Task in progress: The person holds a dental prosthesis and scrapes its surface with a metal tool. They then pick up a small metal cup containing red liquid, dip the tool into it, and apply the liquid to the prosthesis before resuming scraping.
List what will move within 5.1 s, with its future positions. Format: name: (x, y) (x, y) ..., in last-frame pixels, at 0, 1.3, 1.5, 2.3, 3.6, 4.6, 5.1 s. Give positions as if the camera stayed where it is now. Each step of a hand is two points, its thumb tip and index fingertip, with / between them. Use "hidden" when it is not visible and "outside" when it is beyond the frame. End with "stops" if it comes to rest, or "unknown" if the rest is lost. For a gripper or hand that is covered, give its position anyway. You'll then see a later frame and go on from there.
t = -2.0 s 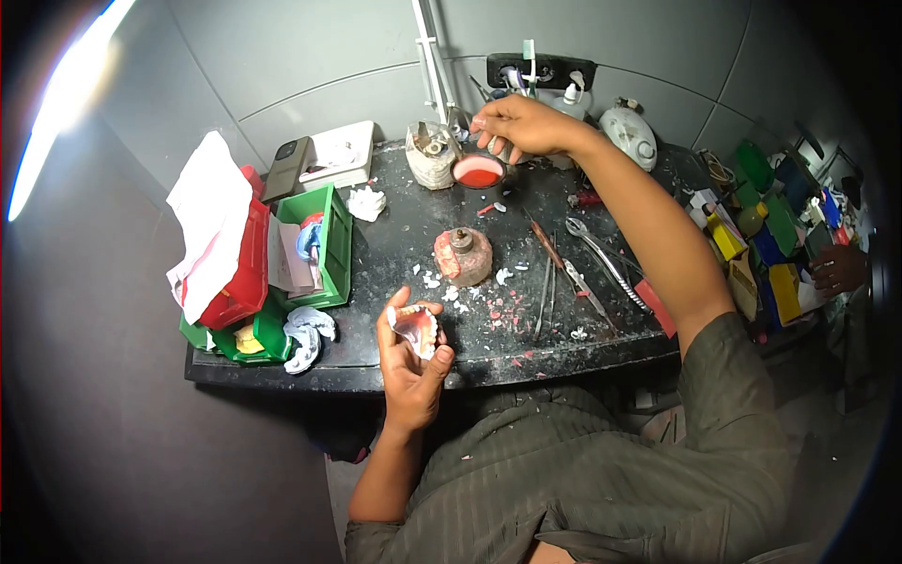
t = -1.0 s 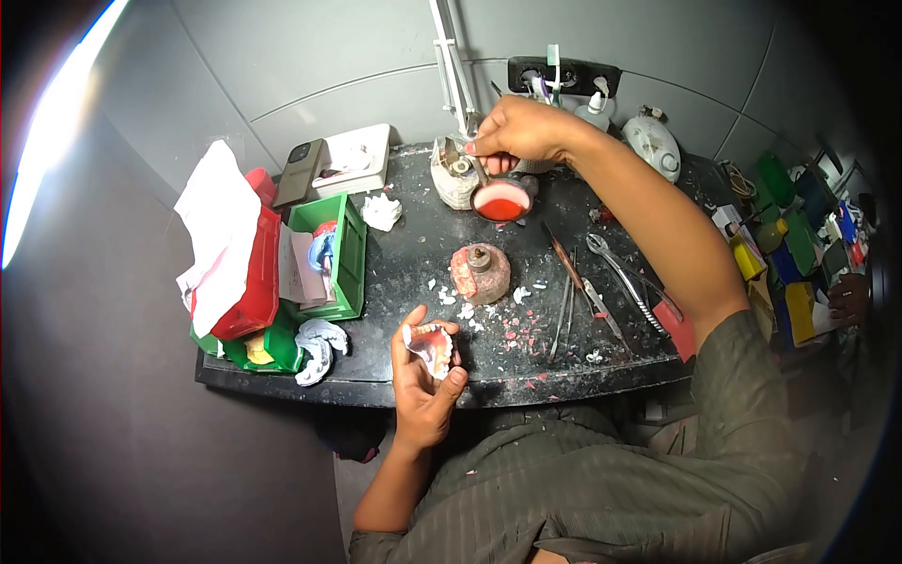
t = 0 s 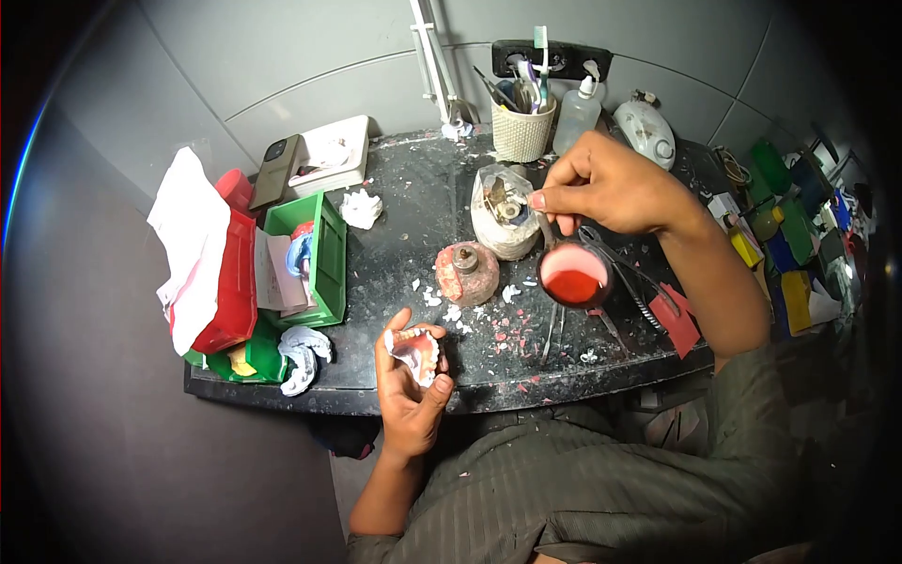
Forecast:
pink wax denture on white cast: (414, 354) (420, 329) (419, 330) (417, 335) (417, 342) (417, 359) (402, 327)
metal wax cup on plaster stand: (544, 244) (541, 274) (540, 269) (542, 265) (545, 252) (529, 254) (507, 221)
left hand: (451, 377)/(400, 312) (453, 352)/(403, 306) (450, 351)/(403, 306) (452, 356)/(404, 310) (454, 365)/(404, 310) (455, 378)/(403, 317) (439, 345)/(391, 287)
right hand: (533, 204)/(555, 225) (556, 221)/(556, 212) (548, 210)/(538, 196) (542, 208)/(525, 192) (586, 206)/(587, 199) (539, 249)/(529, 174) (519, 219)/(522, 151)

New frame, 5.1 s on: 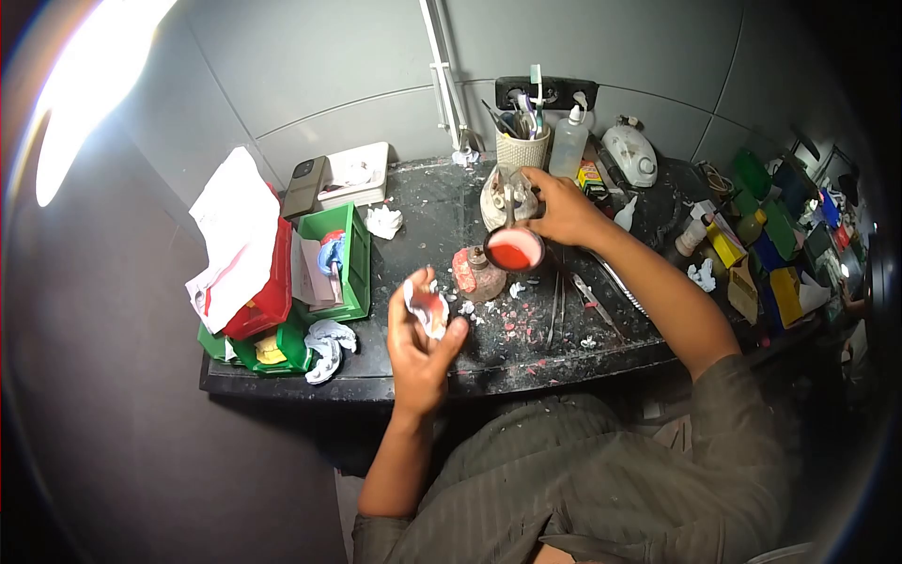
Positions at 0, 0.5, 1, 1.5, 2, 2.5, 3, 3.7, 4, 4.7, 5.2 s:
pink wax denture on white cast: (427, 306) (453, 302) (458, 339) (469, 336) (484, 346) (481, 345) (479, 351) (480, 351) (486, 361) (487, 376) (508, 377)
long double-ended metal wax carver: (564, 299) (564, 299) (564, 299) (564, 299) (564, 299) (564, 299) (565, 292) (619, 296) (652, 287) (623, 346) (602, 378)
left hand: (458, 320)/(417, 274) (481, 313)/(461, 280) (495, 362)/(455, 304) (507, 361)/(468, 304) (515, 378)/(483, 312) (516, 379)/(474, 312) (516, 385)/(474, 319) (507, 393)/(476, 325) (483, 378)/(493, 342) (434, 357)/(509, 378) (536, 419)/(505, 348)
right hand: (522, 227)/(522, 170) (528, 214)/(526, 168) (594, 300)/(602, 285) (610, 306)/(612, 297) (622, 295)/(627, 295) (614, 293)/(622, 289) (569, 325)/(573, 323) (643, 320)/(637, 313) (675, 303)/(667, 297) (567, 354)/(564, 346) (541, 377)/(538, 366)

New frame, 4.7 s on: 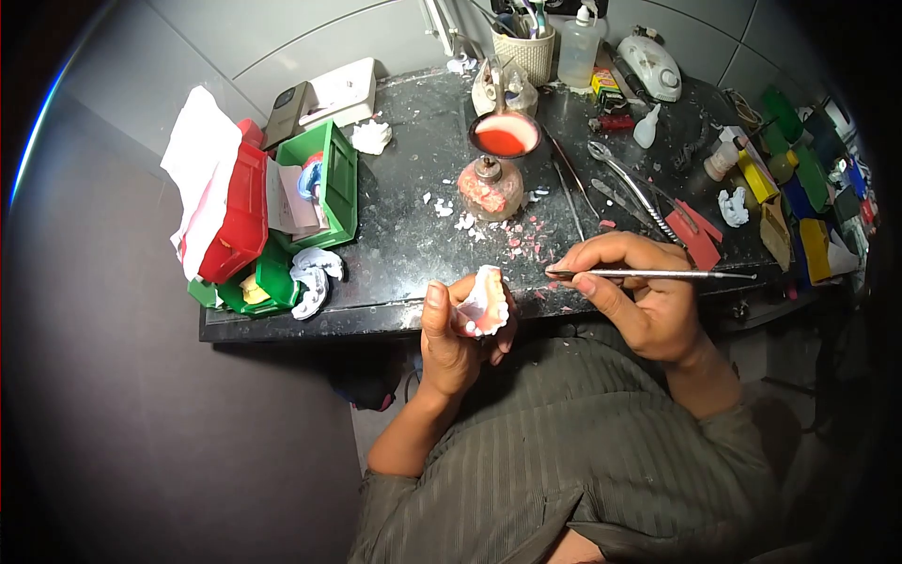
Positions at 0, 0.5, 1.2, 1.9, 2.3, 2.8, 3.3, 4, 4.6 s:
pink wax denture on white cast: (483, 303) (508, 304) (503, 307) (503, 307) (505, 306) (505, 304) (502, 302) (502, 306) (503, 311)
long double-ended metal wax carver: (651, 274) (624, 313) (617, 324) (614, 325) (620, 319) (617, 313) (617, 311) (613, 318) (608, 323)
left hand: (414, 281)/(512, 306) (542, 359)/(506, 269) (541, 356)/(501, 267) (539, 350)/(502, 267) (534, 347)/(502, 269) (534, 342)/(501, 268) (521, 339)/(504, 271) (528, 342)/(502, 271) (547, 347)/(505, 271)
right hand: (581, 279)/(577, 269) (549, 307)/(545, 293) (538, 322)/(530, 315) (540, 318)/(528, 309) (546, 312)/(535, 307) (544, 321)/(534, 314) (545, 309)/(539, 300) (545, 321)/(538, 313) (542, 312)/(532, 311)

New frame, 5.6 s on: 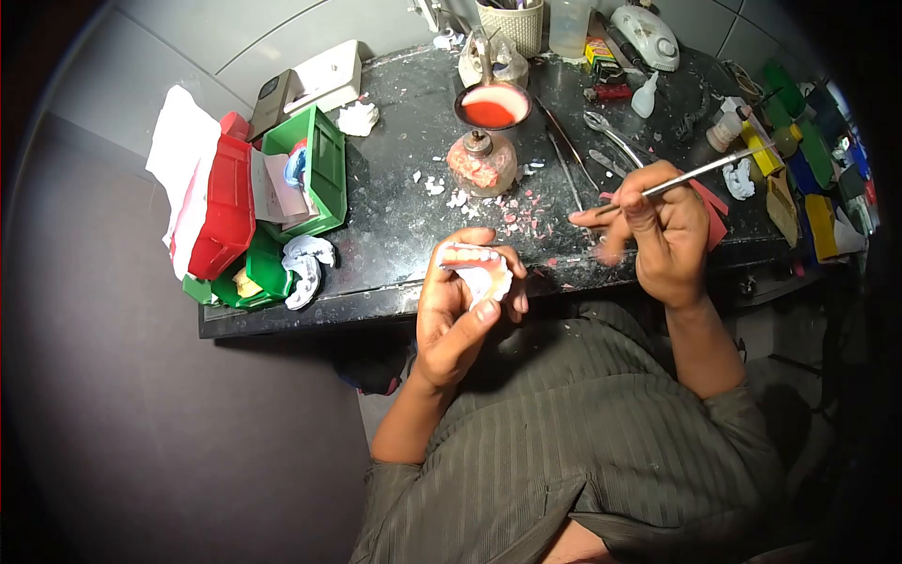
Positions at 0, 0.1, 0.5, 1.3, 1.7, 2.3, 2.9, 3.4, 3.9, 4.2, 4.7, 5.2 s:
pink wax denture on white cast: (476, 272) (474, 273) (477, 271) (482, 282) (484, 281) (476, 278) (467, 266) (499, 272) (501, 275) (499, 275) (498, 273) (504, 278)
long double-ended metal wax carver: (674, 182) (675, 177) (660, 231) (598, 297) (593, 314) (659, 242) (661, 247) (611, 293) (600, 311) (601, 317) (611, 300) (607, 301)
left hand: (496, 305)/(481, 226) (488, 295)/(479, 226) (487, 278)/(481, 225) (393, 319)/(492, 238) (398, 321)/(493, 241) (458, 260)/(487, 245) (474, 288)/(469, 234) (542, 314)/(486, 234) (544, 311)/(487, 242) (548, 322)/(487, 246) (546, 313)/(485, 243) (544, 295)/(485, 260)
right hand: (635, 202)/(619, 202) (624, 196)/(611, 198) (589, 227)/(589, 218) (530, 298)/(526, 284) (526, 302)/(522, 290) (616, 229)/(611, 216) (603, 223)/(599, 216) (553, 267)/(548, 252) (547, 275)/(539, 258) (553, 279)/(539, 263) (552, 266)/(544, 253) (548, 274)/(539, 256)

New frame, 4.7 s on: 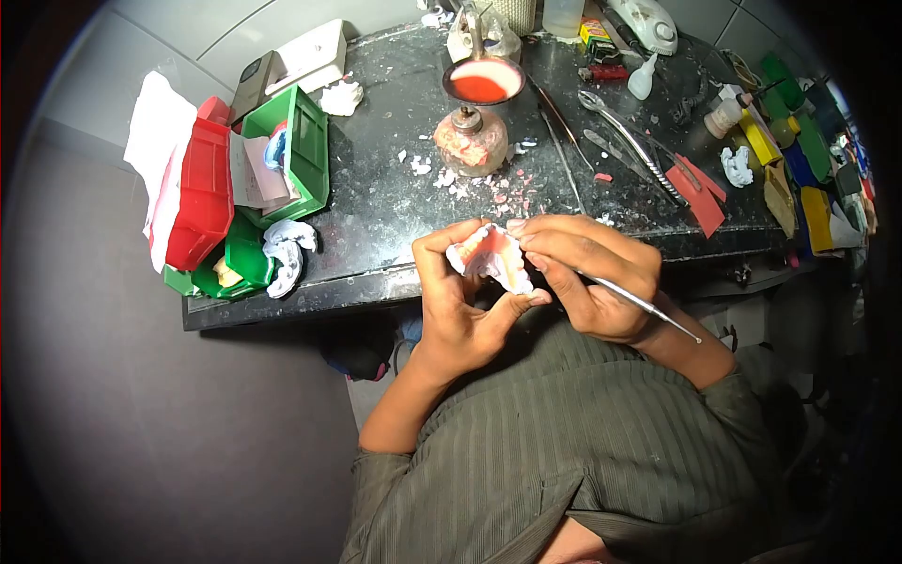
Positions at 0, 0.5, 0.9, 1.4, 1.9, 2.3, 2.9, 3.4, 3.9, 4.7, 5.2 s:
pink wax denture on white cast: (489, 257) (495, 262) (496, 261) (499, 260) (481, 254) (476, 272) (468, 283) (472, 282) (471, 271) (477, 279) (484, 277)
long double-ended metal wax carver: (610, 286) (605, 288) (598, 299) (590, 296) (650, 242) (609, 296) (556, 326) (561, 324) (608, 275) (559, 330) (563, 319)
left hand: (540, 299)/(475, 224) (537, 279)/(475, 243) (532, 274)/(478, 240) (524, 271)/(482, 239) (536, 289)/(469, 225) (528, 263)/(455, 254) (509, 260)/(440, 274) (513, 261)/(446, 270) (519, 259)/(447, 256) (506, 254)/(446, 267) (504, 250)/(462, 252)
right hand: (548, 249)/(539, 236) (544, 258)/(534, 239) (539, 261)/(531, 244) (539, 259)/(532, 242) (587, 206)/(579, 195) (548, 262)/(544, 245) (506, 286)/(494, 262) (509, 283)/(500, 263) (541, 233)/(535, 218) (507, 283)/(499, 261) (519, 267)/(511, 245)

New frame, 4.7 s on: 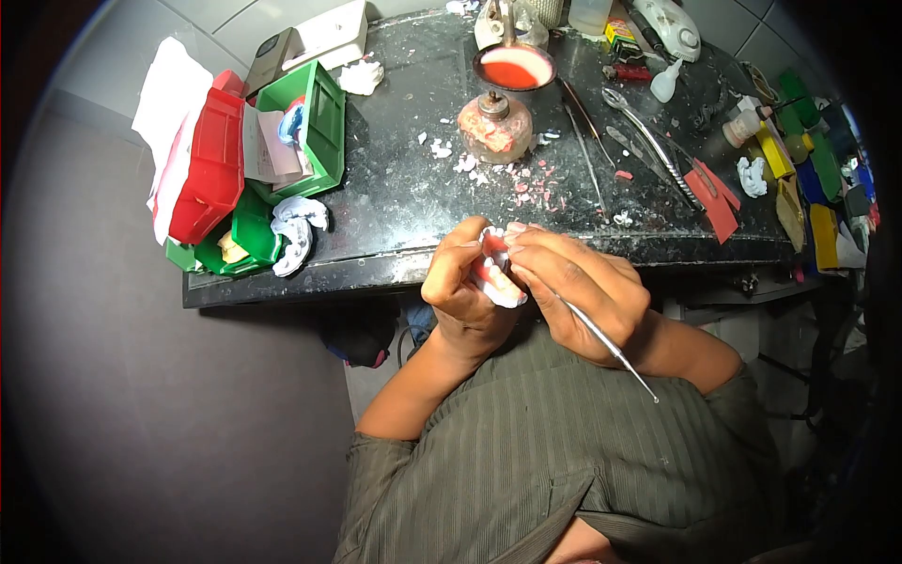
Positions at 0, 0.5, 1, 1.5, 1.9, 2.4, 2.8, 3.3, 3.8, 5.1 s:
pink wax denture on white cast: (498, 266) (504, 265) (458, 242) (495, 234) (501, 242) (498, 245) (499, 243) (509, 251) stops
long double-ended metal wax carver: (586, 321) (593, 311) (631, 148) (626, 169) stops
flat-handled steel scalpel: (637, 151) (637, 151) (637, 151) (645, 157) (643, 159) (656, 157) (731, 135) (640, 269) (609, 299) (610, 300)
left hand: (527, 243)/(469, 251) (524, 239)/(485, 237) (524, 247)/(451, 196) (490, 273)/(472, 187) (521, 293)/(467, 189) (528, 298)/(468, 201) (509, 297)/(468, 203) (546, 310)/(480, 214) (548, 316)/(483, 224) (533, 306)/(482, 215)
right hand: (530, 272)/(525, 249) (542, 257)/(538, 233) (634, 185)/(658, 204) (670, 181)/(675, 181) (677, 184)/(679, 182) (687, 178)/(686, 173) (711, 138)/(692, 132) (595, 246)/(585, 219) (557, 280)/(549, 249) (560, 275)/(557, 251)

